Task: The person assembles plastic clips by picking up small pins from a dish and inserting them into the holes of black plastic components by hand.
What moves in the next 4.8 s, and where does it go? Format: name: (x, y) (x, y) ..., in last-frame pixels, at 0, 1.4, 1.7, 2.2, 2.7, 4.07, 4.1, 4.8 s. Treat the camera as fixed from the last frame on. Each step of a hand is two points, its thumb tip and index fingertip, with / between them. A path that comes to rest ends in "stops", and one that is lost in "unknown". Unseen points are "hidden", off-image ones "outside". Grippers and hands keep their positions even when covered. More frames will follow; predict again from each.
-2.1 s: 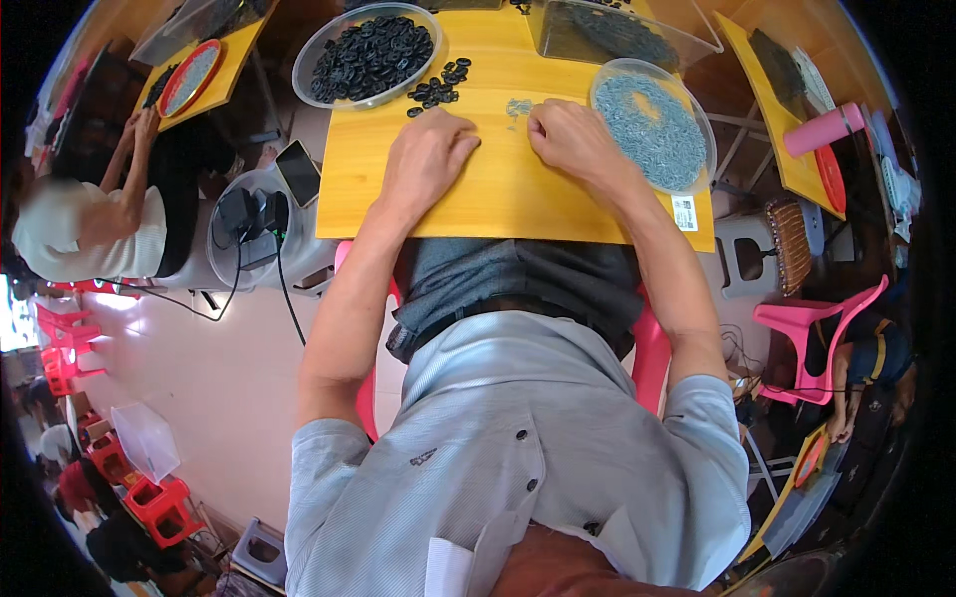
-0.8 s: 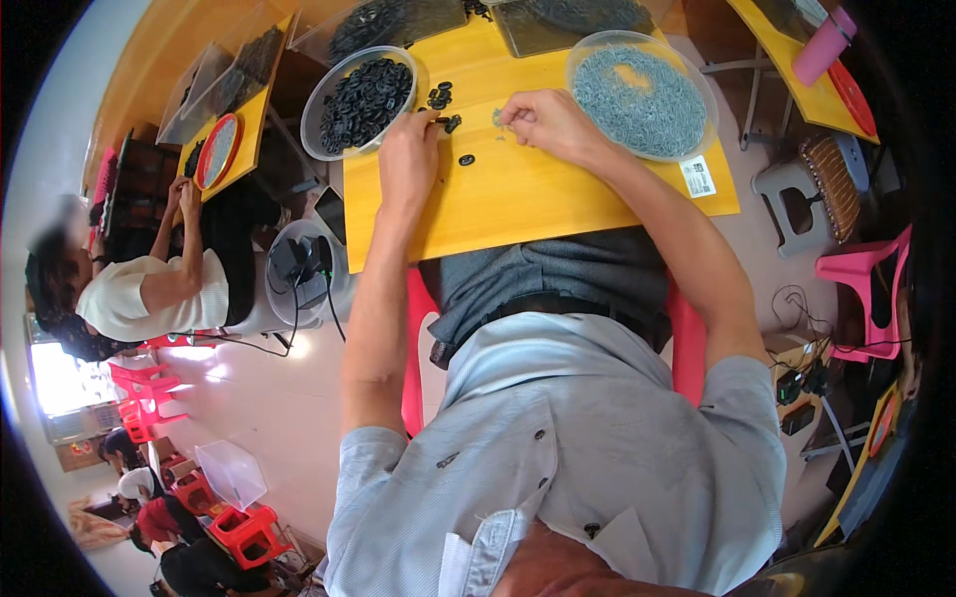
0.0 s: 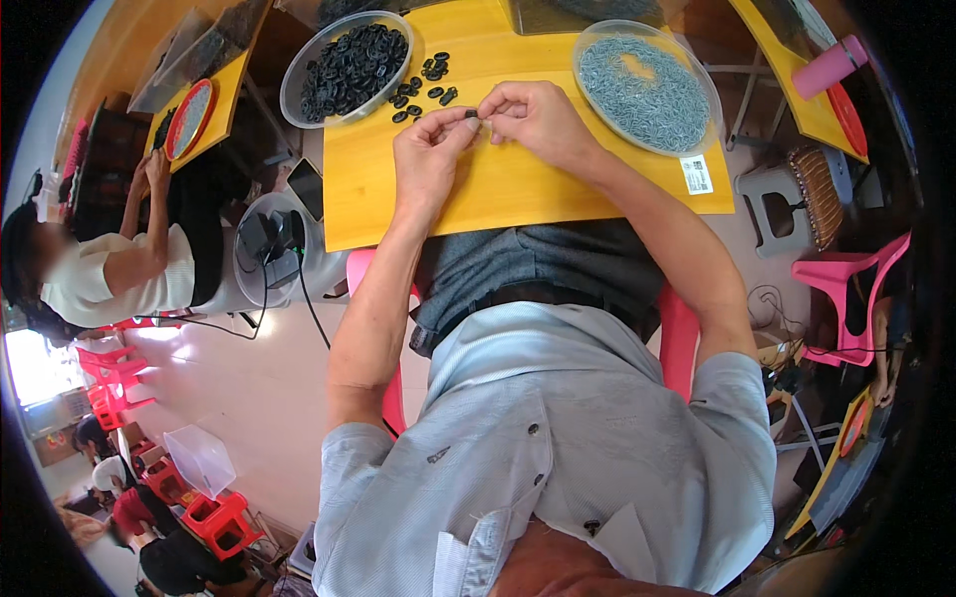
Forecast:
small black clip lever: (471, 115) (474, 111) (478, 109) (475, 115) (454, 105) (472, 116) stops
black oval clip base: (461, 135) (461, 135) (461, 135) (461, 135) (461, 135) (484, 110) stops
left hand: (471, 121)/(472, 112) (469, 118)/(472, 116) (470, 115)/(475, 107) (471, 118)/(468, 107) (453, 111)/(450, 101) (467, 119)/(465, 111) stops

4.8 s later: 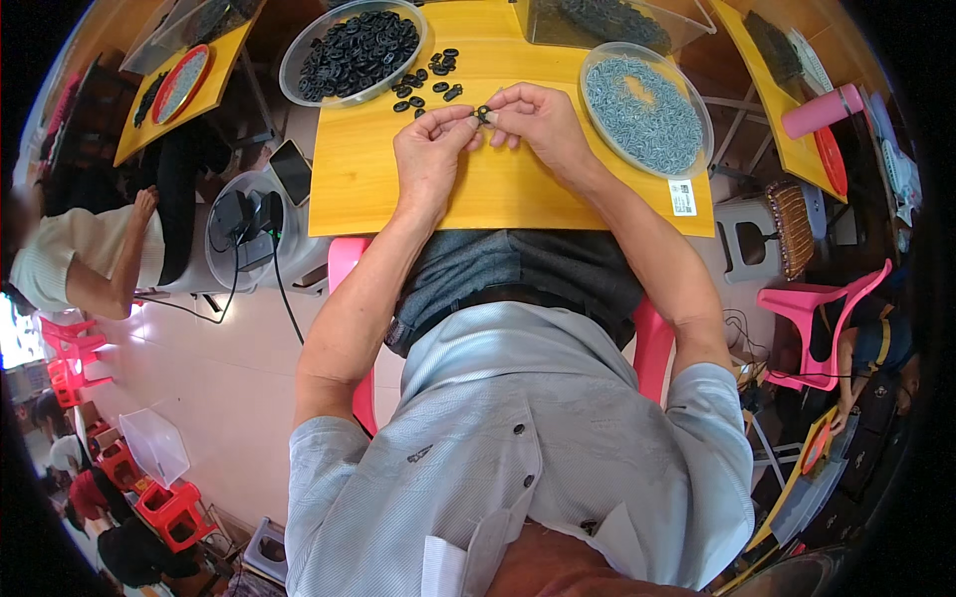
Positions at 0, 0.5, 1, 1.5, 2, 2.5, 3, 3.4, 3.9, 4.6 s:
small black clip lever: (480, 118) (479, 120) (489, 124) (486, 138) (485, 137) (417, 25) hidden hidden hidden hidden
black oval clip base: (484, 112) (485, 116) (490, 128) (487, 141) (483, 139) (414, 26) hidden hidden hidden hidden
small black clip lever: hidden hidden hidden hidden hidden hidden (455, 89) (460, 87) (487, 122) (460, 108)
left hand: (473, 119)/(470, 112) (475, 122)/(471, 115) (495, 145)/(488, 114) (492, 150)/(482, 133) (489, 147)/(481, 136) (503, 155)/(481, 156) (503, 152)/(482, 154) (503, 152)/(481, 155) (477, 128)/(477, 110) (460, 114)/(465, 100)
right hand: (494, 116)/(489, 110) (493, 116)/(488, 114) (497, 119)/(497, 109) (492, 131)/(496, 124) (493, 134)/(496, 124) (444, 29)/(438, 26) (466, 89)/(458, 80) (473, 86)/(468, 80) (500, 116)/(499, 113) (533, 100)/(530, 96)

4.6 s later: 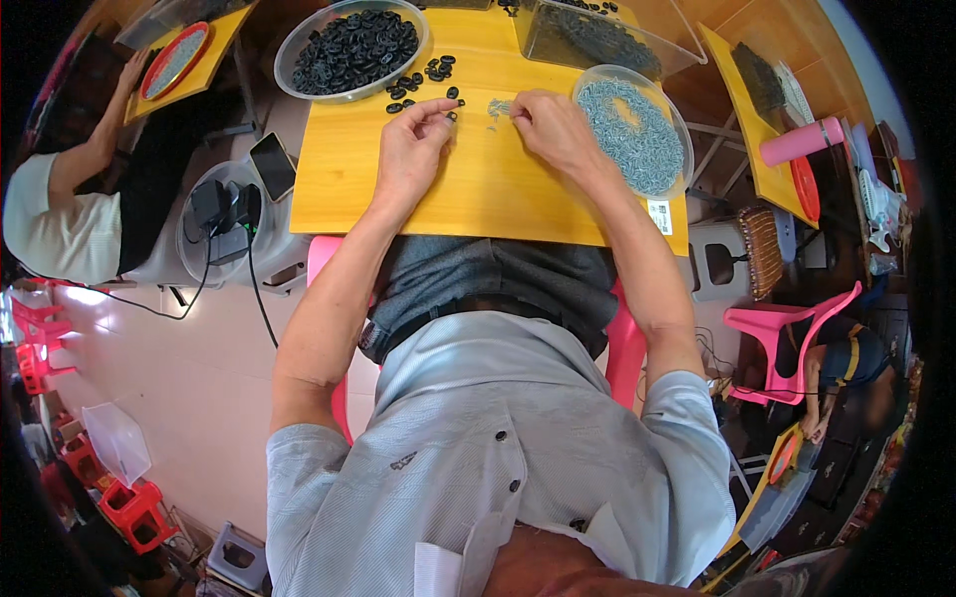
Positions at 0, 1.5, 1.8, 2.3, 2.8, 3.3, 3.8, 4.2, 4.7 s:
small black clip lever: (451, 115) (462, 122) (466, 127) (469, 131) (469, 123) (470, 131) (485, 110) (475, 112) (469, 125)
left hand: (451, 121)/(457, 108) (462, 127)/(462, 115) (464, 132)/(465, 120) (465, 136)/(465, 127) unknown
right hand: (522, 113)/(520, 110) (484, 120)/(479, 115) (482, 124)/(479, 117) (479, 126)/(478, 120) (485, 122)/(478, 117) (480, 130)/(478, 133) (495, 110)/(491, 114) (493, 110)/(489, 111) (482, 123)/(480, 125)

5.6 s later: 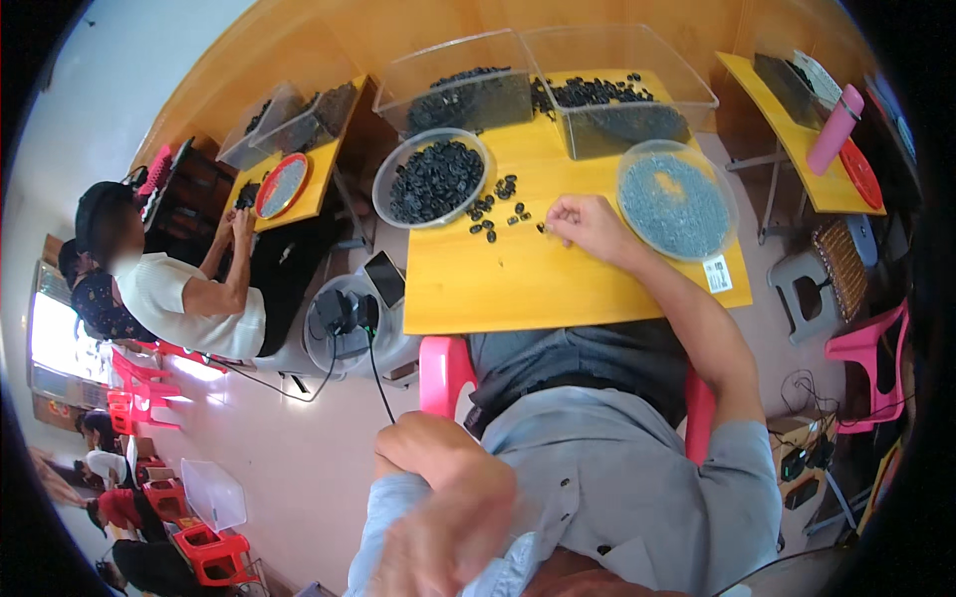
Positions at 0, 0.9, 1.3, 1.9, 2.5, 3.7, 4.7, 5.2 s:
small black clip lever: (541, 227) (536, 239) (526, 238) (527, 236) (523, 238) (529, 241) (538, 254) (543, 261)
black oval clip base: (520, 207) (520, 207) (520, 207) (521, 197) (539, 231) (531, 237) (539, 257) (543, 262)
left hand: outside (528, 242)/(526, 234) (523, 242)/(523, 235) (526, 240)/(525, 234) (523, 242)/(521, 234) (525, 243)/(524, 238) (548, 266)/(536, 246) (549, 269)/(537, 256)
right hand: (550, 223)/(551, 226) (543, 238)/(544, 238) (537, 202)/(532, 199) (535, 196)/(525, 195) (547, 231)/(538, 224) (540, 237)/(533, 231) (541, 247)/(543, 241) (545, 254)/(548, 247)

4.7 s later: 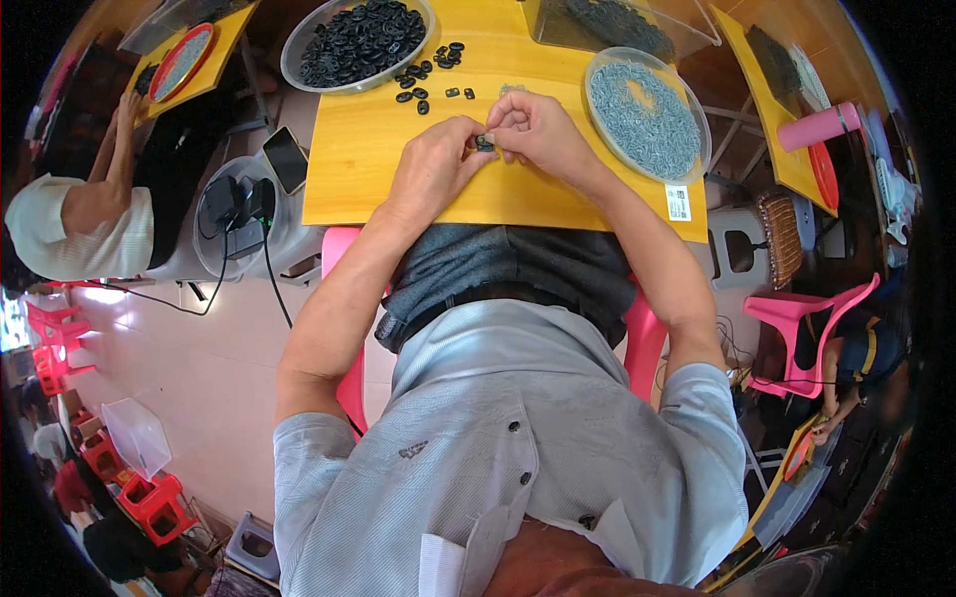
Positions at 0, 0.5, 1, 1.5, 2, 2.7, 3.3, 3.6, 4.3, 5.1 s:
small black clip lever: (469, 94) (469, 94) (469, 94) (469, 94) (470, 96) (471, 113) (460, 115) (466, 117) (474, 122) (474, 121)
left hand: (493, 157)/(482, 132) (493, 161)/(482, 143) (492, 153)/(483, 136) (492, 157)/(483, 154) (487, 148)/(479, 143) (464, 116)/(467, 113) (458, 119)/(458, 110) (465, 122)/(464, 111) (472, 127)/(471, 115) (471, 125)/(471, 116)
right hand: (489, 133)/(492, 127) (492, 143)/(496, 135) (499, 137)/(501, 133) (458, 36)/(454, 34) (483, 97)/(482, 90) (485, 111)/(478, 110) (549, 100)/(546, 101) (545, 103)/(546, 107) (506, 120)/(505, 118) (490, 121)/(487, 120)

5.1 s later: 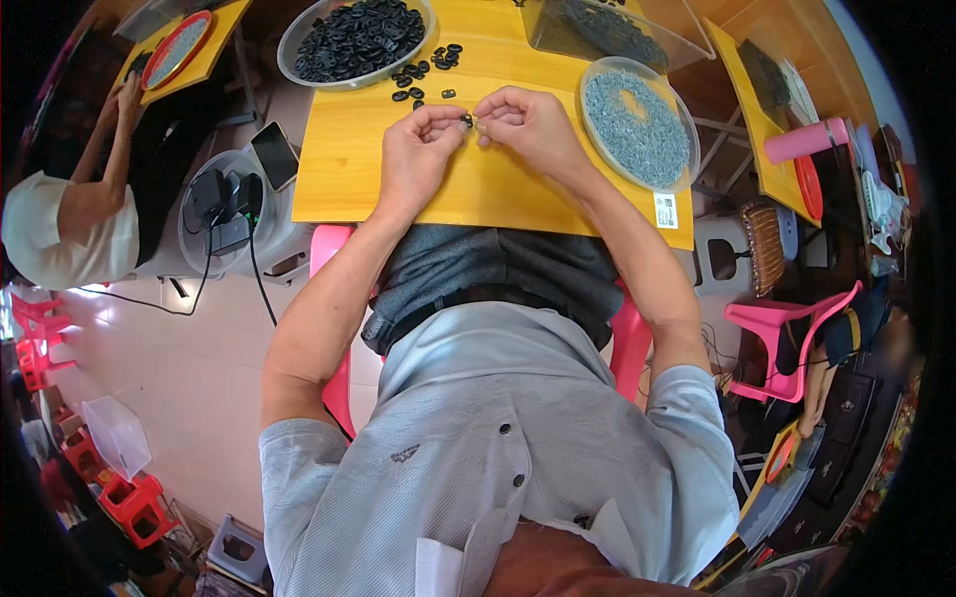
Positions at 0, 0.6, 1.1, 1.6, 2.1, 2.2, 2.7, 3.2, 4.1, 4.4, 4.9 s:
small black clip lever: (468, 121) (470, 128) (393, 92) (410, 95) (454, 116) (453, 116) (453, 115) (455, 116) (466, 122) (467, 127) (469, 136)
black oval clip base: (418, 104) (418, 104) (418, 104) (442, 107) (470, 110) (469, 108) (465, 107) (460, 112) (468, 124) (469, 130) (470, 137)
left hand: (464, 125)/(464, 116) (463, 133)/(462, 124) (393, 95)/(385, 86) (409, 98)/(403, 89) (451, 120)/(448, 112) (449, 118)/(447, 110) (448, 120)/(446, 113) (452, 120)/(449, 114) (471, 130)/(467, 120) (474, 145)/(462, 118) (475, 143)/(463, 129)
right hand: (483, 121)/(480, 120) (483, 125)/(484, 130) (465, 98)/(462, 95) (445, 109)/(439, 105) (478, 110)/(471, 106) (478, 110)/(471, 106) (473, 112)/(467, 106) (470, 115)/(466, 108) (474, 117)/(470, 114) (474, 121)/(474, 113) (471, 129)/(478, 126)

